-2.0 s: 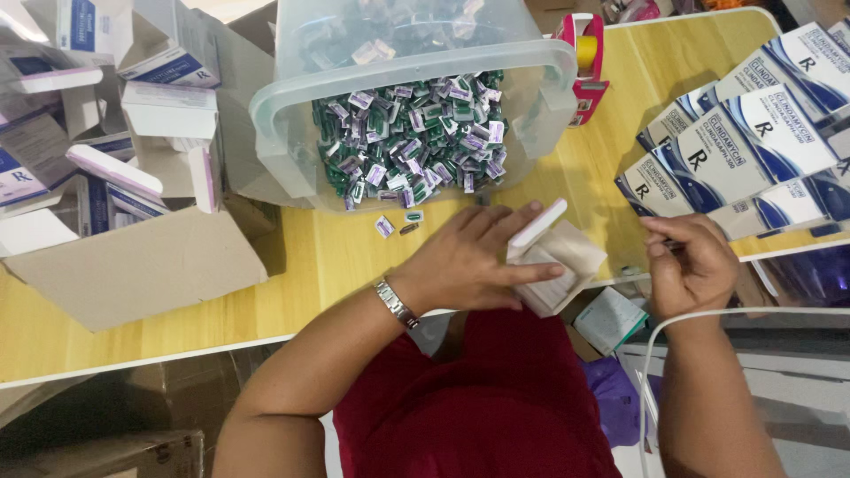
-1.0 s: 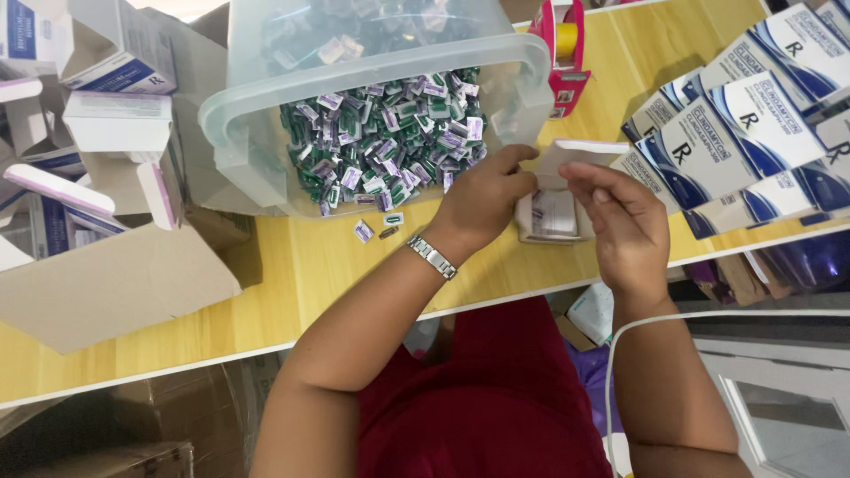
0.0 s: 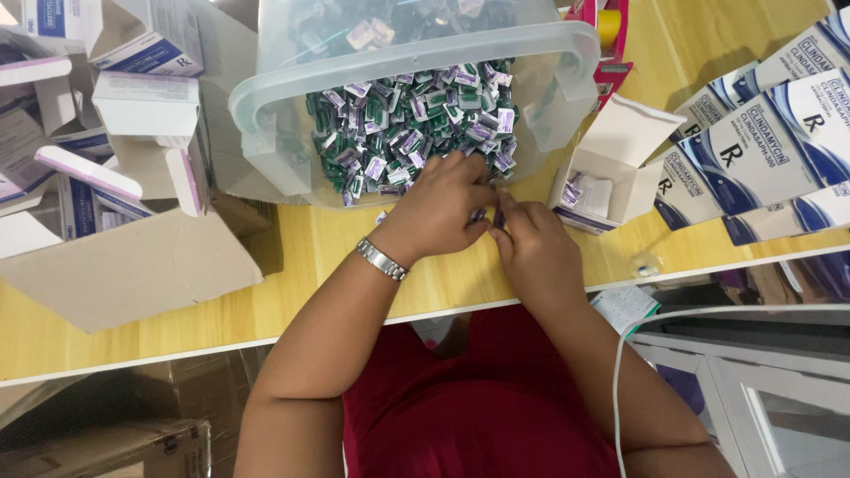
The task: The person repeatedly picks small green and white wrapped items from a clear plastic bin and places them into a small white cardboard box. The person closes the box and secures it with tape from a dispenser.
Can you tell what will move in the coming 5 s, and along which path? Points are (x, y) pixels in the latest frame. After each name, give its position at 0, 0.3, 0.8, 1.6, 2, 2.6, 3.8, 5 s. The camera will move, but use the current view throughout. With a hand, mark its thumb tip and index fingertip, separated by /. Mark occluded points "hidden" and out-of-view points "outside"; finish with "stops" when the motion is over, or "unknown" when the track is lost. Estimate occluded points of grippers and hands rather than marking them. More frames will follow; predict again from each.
bunch of green and white wrapped capsules: hidden hidden hidden hidden hidden (462, 219) (477, 208) (488, 217)
left hand: (482, 227)/(492, 211) (466, 203)/(475, 195) (466, 230)/(490, 208) (418, 183)/(431, 179) (417, 210)/(437, 201) (410, 203)/(425, 202) (439, 203)/(446, 190) (453, 213)/(463, 191)
right hand: (493, 233)/(503, 194) (503, 237)/(506, 208) (515, 239)/(517, 212) (466, 238)/(477, 189) (474, 243)/(479, 203) (468, 236)/(461, 205) (493, 216)/(491, 208) (519, 199)/(489, 194)

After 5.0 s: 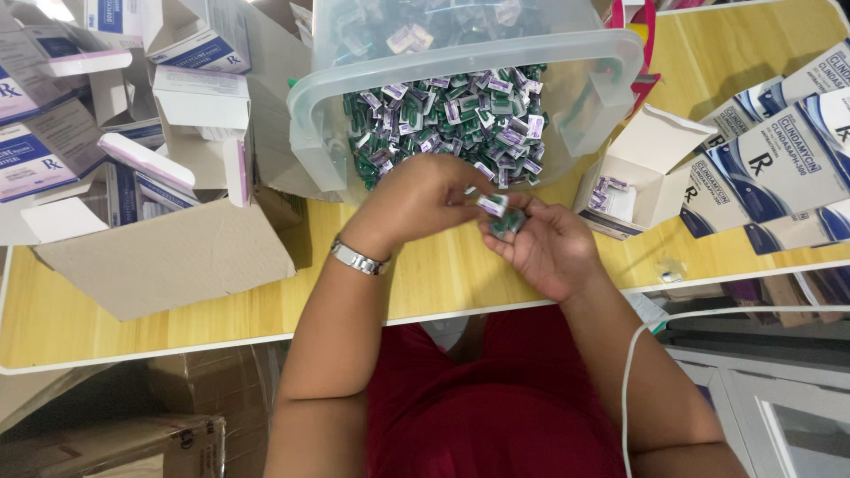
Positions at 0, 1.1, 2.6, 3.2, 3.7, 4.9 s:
bunch of green and white wrapped capsules: hidden hidden (503, 207) (509, 218) (543, 226) hidden
left hand: (474, 217)/(484, 196) (442, 162)/(447, 148) (458, 168)/(460, 161) (461, 193)/(478, 181) (470, 194)/(481, 184) (483, 223)/(482, 220)
right hand: (538, 206)/(508, 200) (625, 187)/(629, 154) (522, 190)/(510, 186) (542, 181)/(493, 182) (562, 209)/(550, 195) (521, 240)/(507, 201)

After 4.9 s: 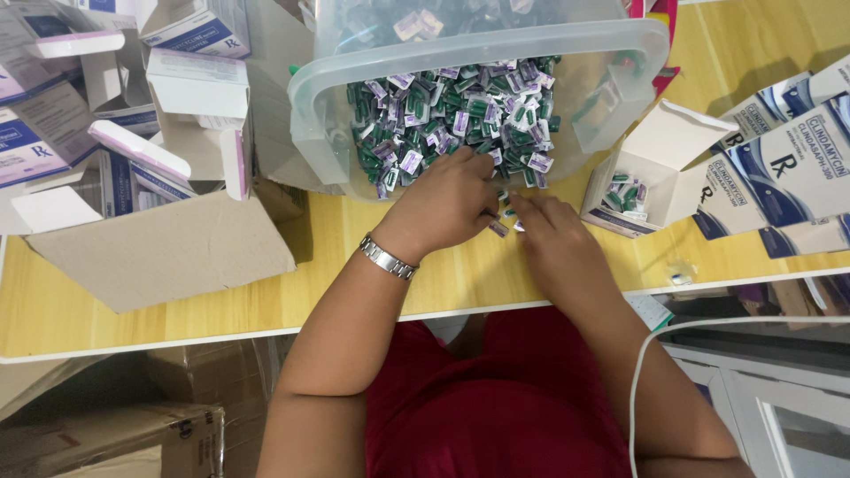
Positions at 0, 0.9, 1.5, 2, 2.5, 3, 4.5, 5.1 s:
bunch of green and white wrapped capsules: hidden (515, 223) (538, 237) (523, 263) (525, 226) hidden hidden hidden
bunch of green and white wrapped capsules: hidden hidden hidden hidden hidden hidden (505, 220) (526, 226)
left hand: (487, 217)/(487, 214) (493, 243)/(491, 226) (486, 218)/(488, 204) (486, 208)/(487, 192) (516, 240)/(522, 219) (472, 180)/(476, 168) (454, 183)/(472, 181) (445, 199)/(460, 199)
right hand: (526, 235)/(513, 196) (521, 226)/(523, 216) (553, 222)/(540, 226) (490, 263)/(499, 259) (550, 204)/(512, 203) (664, 177)/(665, 171) (514, 213)/(506, 197) (550, 197)/(531, 199)

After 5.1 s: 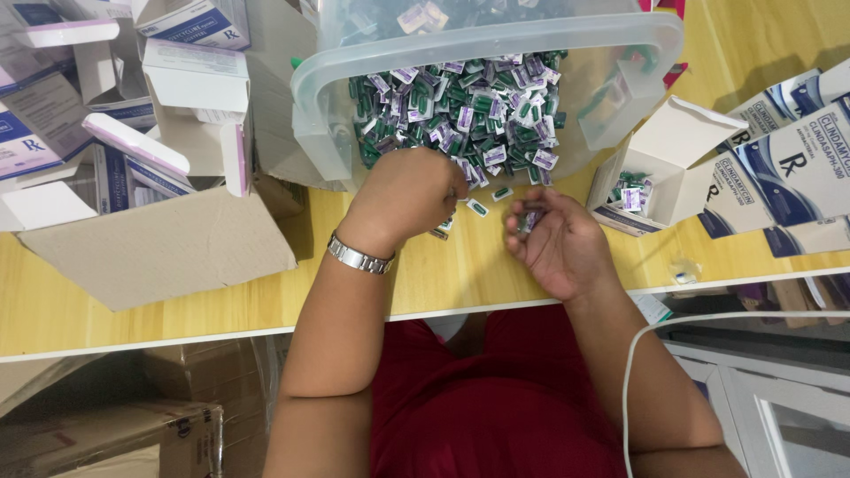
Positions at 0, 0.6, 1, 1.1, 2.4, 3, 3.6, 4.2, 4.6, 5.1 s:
bunch of green and white wrapped capsules: (527, 223) (499, 221) (547, 212) hidden hidden hidden hidden hidden hidden hidden
bunch of green and white wrapped capsules: hidden hidden hidden hidden hidden (526, 185) (530, 227) (544, 215) (538, 225) (532, 216)
left hand: (446, 196)/(462, 196) (465, 210)/(471, 214) (480, 222)/(474, 217) (492, 227)/(482, 219) (488, 128)/(489, 126) (490, 143)/(492, 136) (490, 193)/(504, 193) (498, 200)/(506, 199) (495, 205)/(493, 210) (492, 238)/(492, 221)
right hand: (551, 194)/(532, 196) (489, 224)/(495, 214) (545, 217)/(553, 204) (602, 197)/(613, 186) (526, 196)/(520, 145) (525, 193)/(524, 176) (540, 211)/(528, 204) (588, 191)/(559, 188) (560, 202)/(541, 186) (533, 221)/(526, 197)

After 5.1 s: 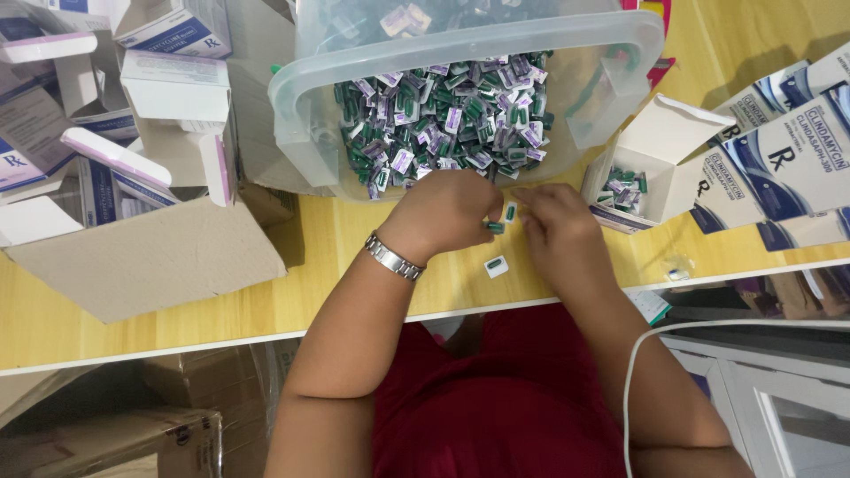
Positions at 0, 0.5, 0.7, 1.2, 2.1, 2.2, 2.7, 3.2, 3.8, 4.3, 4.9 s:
bunch of green and white wrapped capsules: (526, 214) (519, 206) (519, 207) (510, 222) (529, 216) (534, 215) (506, 254) (667, 182) hidden hidden hidden
green and white wrapped capsule: (497, 267) (497, 267) (497, 267) (497, 267) (497, 267) (499, 262) (517, 243) hidden hidden hidden hidden
left hand: (486, 238)/(487, 221) (484, 236)/(487, 215) (482, 223)/(488, 202) (501, 222)/(519, 196) (482, 273)/(469, 252) (491, 279)/(479, 258) (504, 245)/(504, 229) (535, 170)/(520, 176) (455, 103)/(460, 116) (371, 83)/(385, 93) (361, 79)/(374, 87)
right hand: (527, 220)/(519, 195) (531, 211)/(531, 205) (534, 207)/(527, 203) (544, 189)/(502, 191) (566, 197)/(528, 183) (570, 197)/(533, 182) (538, 226)/(506, 219) (689, 167)/(703, 150) (630, 160)/(622, 148) (512, 234)/(508, 203) (498, 217)/(489, 191)

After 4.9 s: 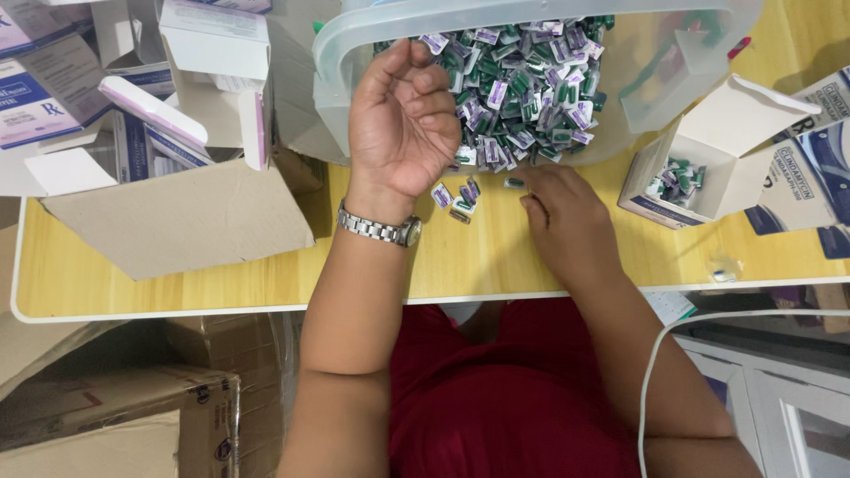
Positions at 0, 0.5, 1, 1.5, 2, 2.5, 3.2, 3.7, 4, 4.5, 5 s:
bunch of green and white wrapped capsules: hidden hidden hidden (507, 214) (509, 210) (510, 207) (562, 207) (570, 214) (581, 213) (546, 222) (710, 166)
left hand: (398, 46)/(412, 56) (408, 46)/(420, 61) (408, 46)/(419, 58) (423, 48)/(439, 59) (423, 46)/(436, 59) (424, 48)/(437, 60) (511, 154)/(511, 149) (499, 215)/(499, 211) (490, 205)/(491, 200) (494, 200)/(495, 193) (614, 180)/(611, 179)
right hand: (527, 202)/(520, 175) (515, 219)/(505, 195) (506, 218)/(474, 196) (546, 209)/(509, 183) (504, 216)/(474, 200) (506, 232)/(492, 212) (541, 208)/(541, 197) (593, 192)/(573, 192) (547, 206)/(548, 200) (531, 219)/(537, 209) (678, 157)/(685, 151)

